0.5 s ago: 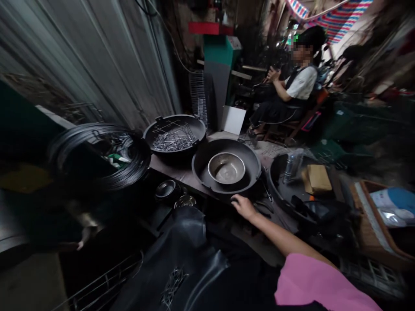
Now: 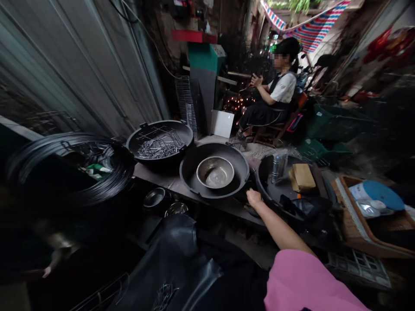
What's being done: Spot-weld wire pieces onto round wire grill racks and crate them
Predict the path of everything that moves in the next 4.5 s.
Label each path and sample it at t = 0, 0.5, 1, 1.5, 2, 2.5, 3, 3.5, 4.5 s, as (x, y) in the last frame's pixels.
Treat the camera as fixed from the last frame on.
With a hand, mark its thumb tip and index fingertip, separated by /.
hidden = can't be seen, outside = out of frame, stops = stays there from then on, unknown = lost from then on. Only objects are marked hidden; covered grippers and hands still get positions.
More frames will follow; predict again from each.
round wire grill rack: hidden hidden outside outside outside outside (46, 290) (49, 281) (51, 286)
metal pliers: (253, 210) (216, 203) (46, 296) outside outside (37, 284) (52, 262) (52, 252) (58, 252)
right hand: (251, 194)/(247, 196) (216, 203)/(214, 202) (64, 292)/(72, 270) outside/(56, 300) outside (50, 289)/(52, 277) (61, 268)/(66, 258) (62, 258)/(71, 247) (63, 262)/(68, 252)

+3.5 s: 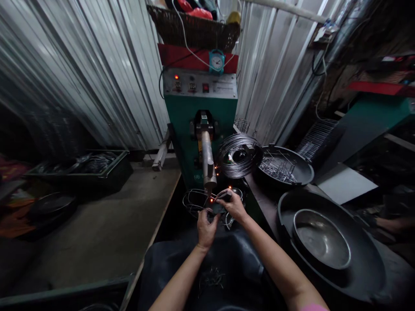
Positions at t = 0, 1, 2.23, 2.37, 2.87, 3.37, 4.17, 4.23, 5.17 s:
round wire grill rack: (206, 204) (206, 208) (204, 212) (204, 212) (206, 205) (207, 206) (211, 210) stops
metal pliers: (223, 196) (224, 198) (232, 199) (229, 201) (222, 194) (242, 200) (239, 206) (236, 204) (239, 199)
left hand: (219, 214)/(214, 212) (205, 210)/(200, 211) (188, 213)/(188, 216) (187, 213)/(186, 216) (189, 209)/(189, 210) (210, 219)/(199, 215) (210, 213)/(204, 214) (207, 213)/(203, 214) (194, 211)/(201, 213)
right hand: (218, 200)/(221, 197) (217, 203)/(219, 199) (226, 204)/(229, 200) (222, 206)/(224, 201) (216, 197)/(219, 195) (240, 199)/(242, 196) (230, 208)/(232, 204) (227, 206)/(228, 203) (235, 200)/(237, 197)

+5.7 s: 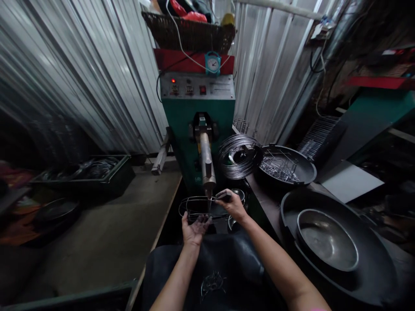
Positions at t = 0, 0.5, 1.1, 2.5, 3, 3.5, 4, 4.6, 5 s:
round wire grill rack: (204, 208) (206, 209) (207, 213) (208, 213) (208, 215) (207, 214) (207, 208) (205, 213) (201, 220)
metal pliers: (222, 197) (241, 200) (236, 207) (236, 197) (232, 199) (226, 202) (223, 197) (240, 199) (221, 212)
left hand: (187, 214)/(199, 214) (198, 220)/(193, 218) (216, 222)/(210, 216) (208, 218)/(196, 221) stops
right hand: (215, 201)/(217, 198) (237, 198)/(237, 196) (230, 210)/(231, 205) (230, 199)/(232, 196) (224, 202)/(225, 197) (219, 206)/(220, 203) (217, 200)/(218, 198) (236, 203)/(235, 197) (218, 218)/(215, 211)

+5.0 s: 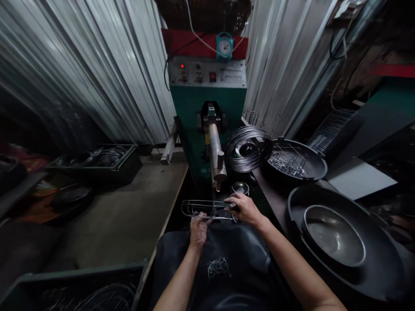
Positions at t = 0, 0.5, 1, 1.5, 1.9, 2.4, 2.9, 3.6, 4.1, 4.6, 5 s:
round wire grill rack: (208, 210) (204, 220) (212, 215) (214, 204) (218, 206) (217, 205) (215, 207) (224, 207) (224, 207) (224, 207) (220, 206)
metal pliers: (230, 204) (229, 213) (243, 209) (230, 191) (231, 191) (230, 193) (228, 195) (357, 310) outside hidden hidden
stainless steel bowl: (333, 236) (333, 236) (333, 236) (333, 236) (333, 236) (333, 236) (333, 236) (333, 236) (334, 233) (327, 216) (327, 216)
left hand: (202, 215)/(198, 213) (199, 223)/(192, 219) (204, 217)/(201, 217) (207, 205)/(205, 207) (209, 204)/(208, 207) (208, 203)/(208, 207) (208, 197)/(208, 199) (180, 226)/(184, 225) (182, 226)/(184, 227) (192, 224)/(193, 221) (211, 218)/(210, 217)
right hand: (226, 209)/(224, 202) (231, 218)/(223, 212) (236, 211)/(238, 202) (227, 192)/(226, 190) (227, 192)/(228, 192) (226, 192)/(227, 194) (225, 196)/(226, 196) (355, 297)/(358, 300) (350, 270)/(338, 261) (328, 252)/(323, 242) (242, 220)/(240, 210)

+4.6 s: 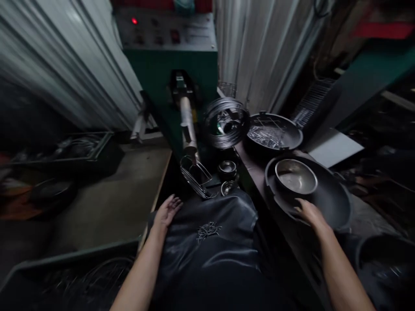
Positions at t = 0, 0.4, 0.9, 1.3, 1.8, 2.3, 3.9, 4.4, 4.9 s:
round wire grill rack: (199, 177) (195, 177) (194, 176) (182, 187) (150, 193) (161, 211) (142, 208) (141, 208) (142, 205)
left hand: (173, 197)/(174, 195) (191, 191)/(191, 190) (194, 187)/(196, 187) (182, 201)/(178, 198) (144, 225)/(134, 214) (150, 226)/(153, 228) (136, 235)/(138, 228) (135, 235)/(138, 230) (139, 236)/(141, 230)
right hand: (294, 206)/(291, 199) (217, 188)/(216, 180) (213, 188)/(212, 183) (208, 198)/(205, 192) (195, 206)/(196, 201) (192, 218)/(196, 214) unknown

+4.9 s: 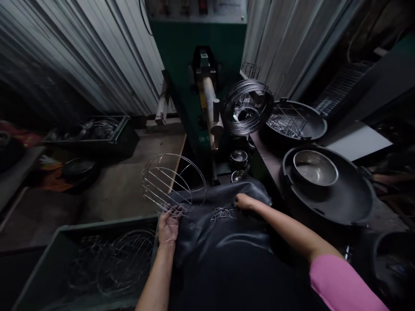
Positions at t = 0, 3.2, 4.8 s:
round wire grill rack: (173, 184) (208, 169) (206, 158)
left hand: (170, 211)/(170, 207) (194, 179)/(183, 171) (192, 162)/(186, 165)
right hand: (236, 206)/(236, 208) (258, 187)/(259, 185) (250, 189)/(253, 189)

